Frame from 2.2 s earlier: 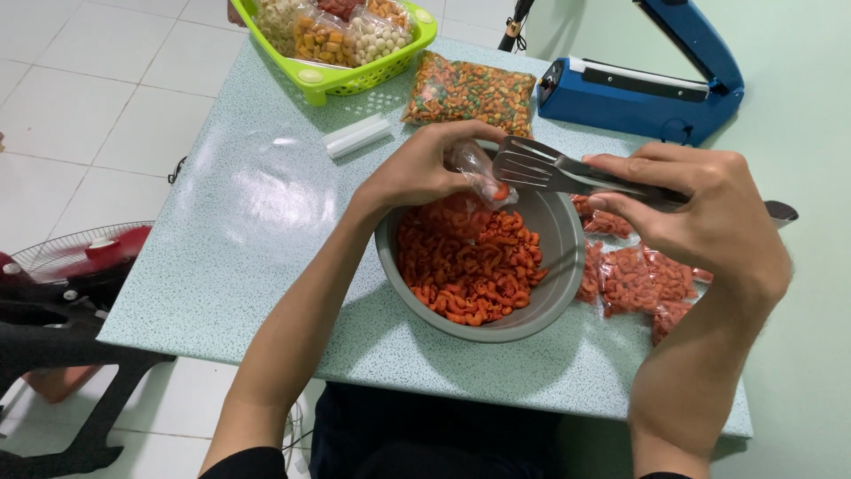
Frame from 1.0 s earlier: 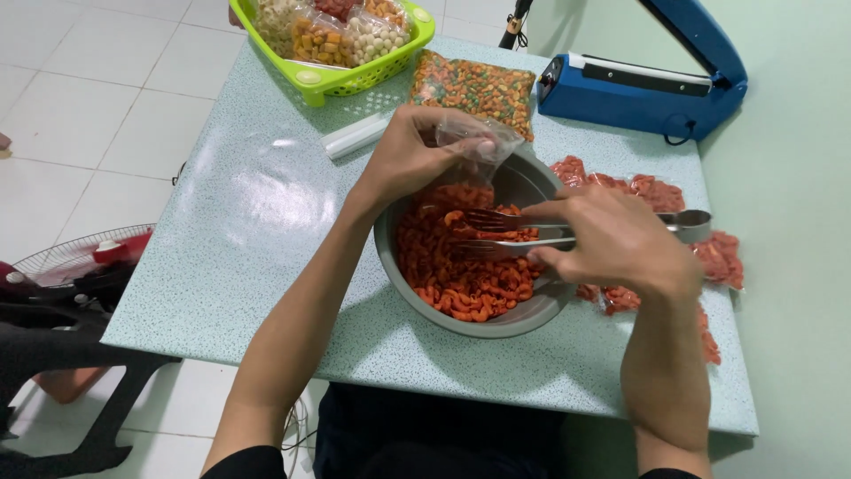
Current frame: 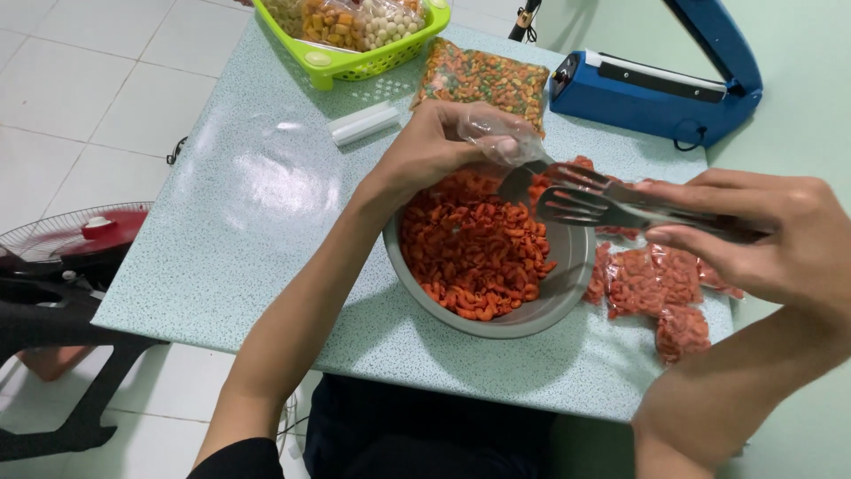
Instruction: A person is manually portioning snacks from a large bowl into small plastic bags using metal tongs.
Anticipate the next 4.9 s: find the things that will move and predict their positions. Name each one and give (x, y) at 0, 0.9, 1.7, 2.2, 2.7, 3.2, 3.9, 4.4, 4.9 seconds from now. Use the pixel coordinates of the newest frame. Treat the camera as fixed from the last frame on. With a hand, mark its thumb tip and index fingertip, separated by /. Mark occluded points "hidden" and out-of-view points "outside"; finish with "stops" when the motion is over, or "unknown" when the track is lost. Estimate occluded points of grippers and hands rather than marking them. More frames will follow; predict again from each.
metal tongs: (658, 213) (659, 179) (656, 204) (658, 205) (678, 243) (559, 236) stops
small clear plastic bag of orange snacks: (489, 157) (489, 169) (491, 185) (492, 185) (489, 165) (488, 162) (569, 126) (567, 102) (562, 100)
left hand: (514, 152)/(527, 130) (518, 183)/(529, 132) (519, 205)/(544, 148) (520, 198)/(544, 148) (501, 146)/(526, 116) (517, 145)/(523, 111) (528, 194)/(542, 145) (530, 162)/(532, 120) (525, 145)/(531, 110)
right hand: (657, 246)/(640, 184) (634, 209)/(631, 152) (606, 229)/(602, 173) (613, 218)/(607, 176) (642, 279)/(625, 216) (512, 262)/(520, 184) (616, 81)/(614, 94) (558, 130)/(569, 121) (529, 154)/(526, 118)

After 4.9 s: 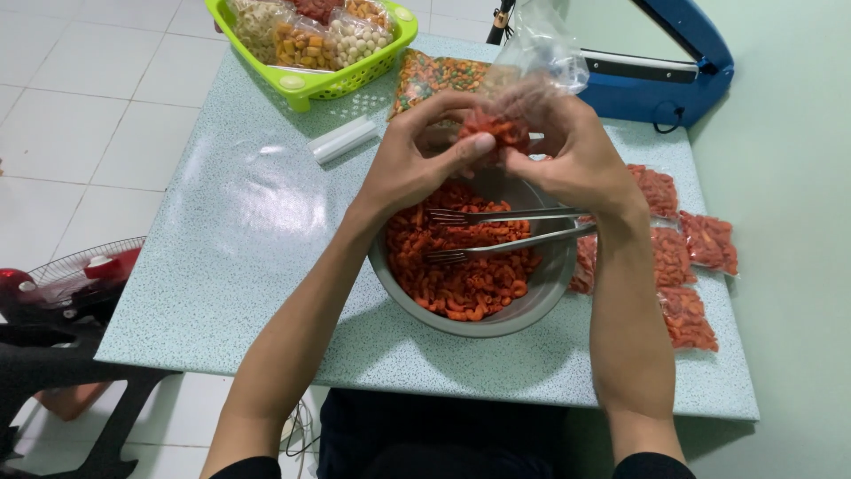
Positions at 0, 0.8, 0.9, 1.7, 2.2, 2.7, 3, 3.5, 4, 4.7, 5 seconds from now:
small clear plastic bag of orange snacks: (519, 96) (507, 103) (506, 97) (515, 116) (505, 115) (508, 112) (497, 118) (494, 124) (473, 152) (479, 159) (481, 170)
left hand: (488, 143)/(491, 108) (490, 160)/(479, 88) (490, 152)/(484, 118) (495, 170)/(495, 113) (478, 145)/(481, 129) (488, 160)/(489, 118) (481, 141)/(485, 120) (483, 152)/(483, 135) (490, 137)/(477, 150) (467, 119)/(461, 103) (470, 131)/(466, 114)
right hand: (495, 151)/(486, 117) (496, 136)/(502, 118) (497, 128)/(505, 109) (504, 114)/(511, 113) (488, 167)/(490, 117) (503, 130)/(504, 124) (492, 156)/(490, 126) (534, 101)/(537, 105) (483, 119)/(496, 111) (508, 147)/(517, 130) (503, 150)/(496, 133)

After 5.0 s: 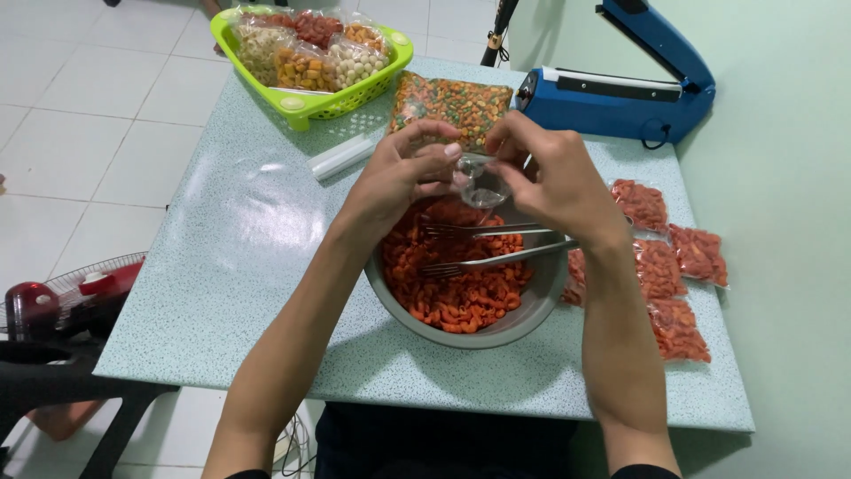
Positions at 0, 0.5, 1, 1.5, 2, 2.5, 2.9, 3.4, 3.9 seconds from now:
small clear plastic bag of orange snacks: (472, 186) (479, 180) (471, 187) (458, 186) (475, 173) (498, 201) (502, 197) (498, 197) (479, 133)
left hand: (461, 150)/(457, 133) (484, 181)/(488, 138) (465, 171)/(469, 158) (426, 151)/(437, 152) (493, 213)/(502, 180) (488, 226)/(497, 214) (485, 252)/(499, 220) (483, 264)/(503, 219) (475, 196)/(474, 160)
right hand: (493, 167)/(486, 152) (507, 145)/(528, 131) (496, 159)/(487, 162) (485, 210)/(468, 195) (511, 149)/(515, 147) (527, 169)/(536, 127) (527, 177)/(538, 170) (529, 198)/(522, 193) (603, 161)/(592, 179)

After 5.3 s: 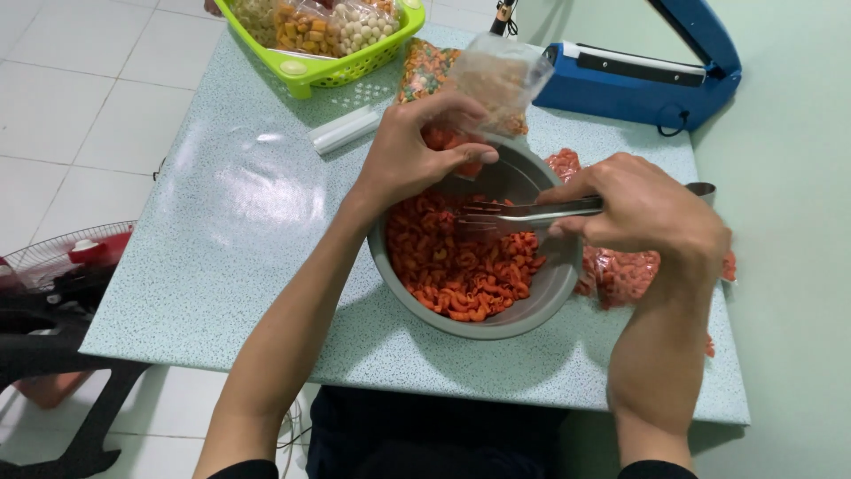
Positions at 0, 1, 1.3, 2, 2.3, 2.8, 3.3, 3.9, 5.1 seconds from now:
metal tongs: (574, 213) (647, 172) (643, 163) (565, 204) (523, 210) (525, 202) (537, 208) (517, 203) (503, 200)
small clear plastic bag of orange snacks: (487, 104) (484, 163) (486, 157) (444, 99) (442, 110) (451, 102) (441, 92) (446, 95) (449, 100)
left hand: (496, 161)/(486, 124) (490, 213)/(500, 184) (491, 211)/(504, 171) (463, 102)/(491, 109) (463, 103)/(475, 136) (470, 108)/(484, 128) (450, 97)/(478, 96) (459, 101)/(483, 104) (462, 103)/(486, 110)
right hand: (551, 233)/(539, 207) (644, 209)/(642, 147) (632, 207)/(634, 135) (539, 228)/(530, 191) (497, 234)/(491, 196) (502, 224)/(491, 185) (514, 230)/(500, 191) (495, 225)/(480, 186) (481, 220)/(471, 203)

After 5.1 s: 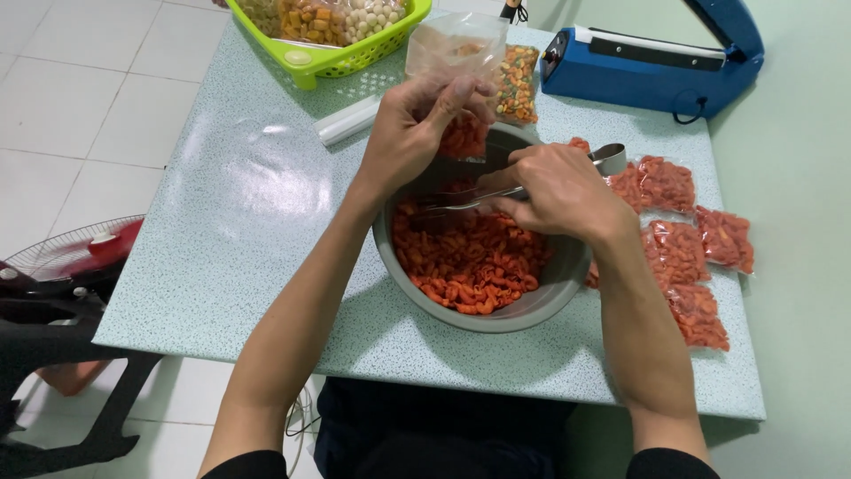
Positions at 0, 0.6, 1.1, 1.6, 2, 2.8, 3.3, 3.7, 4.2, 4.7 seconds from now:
metal tongs: (512, 189) (536, 182) (654, 173) (683, 144) (641, 155) (674, 193) (544, 186) (536, 202) stops
small clear plastic bag of orange snacks: (456, 85) (460, 88) (478, 126) (490, 161) (485, 162) (474, 148) (461, 124) (468, 135) (517, 97) (509, 104)
left hand: (469, 88)/(494, 96) (474, 92)/(499, 93) (492, 134)/(494, 149) (500, 189)/(500, 187) (498, 192)/(503, 181) (492, 145)/(503, 150) (477, 107)/(493, 111) (486, 133)/(507, 119) (503, 190)/(500, 79) (501, 168)/(510, 121)
right hand: (490, 210)/(479, 192) (502, 201)/(499, 186) (641, 188)/(631, 154) (680, 142)/(682, 120) (612, 162)/(610, 137) (669, 212)/(665, 164) (513, 207)/(508, 170) (470, 185)/(478, 130) (530, 101)/(539, 111) (512, 157)/(520, 114)

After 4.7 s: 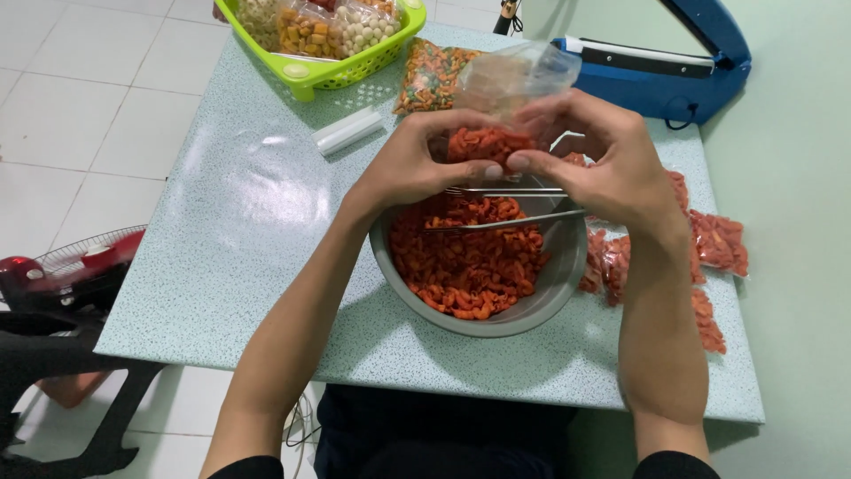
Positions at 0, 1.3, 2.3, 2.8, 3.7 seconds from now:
metal tongs: (539, 206) (539, 206) (527, 208) (506, 214) (510, 209)
small clear plastic bag of orange snacks: (505, 112) (519, 167) (496, 96) stops
left hand: (498, 174)/(506, 128) (493, 206)/(517, 176) (486, 151)/(488, 109) stops
right hand: (509, 163)/(516, 121) (566, 145)/(573, 151) (526, 227)/(499, 194) (483, 230)/(484, 201) (485, 232)/(490, 204)

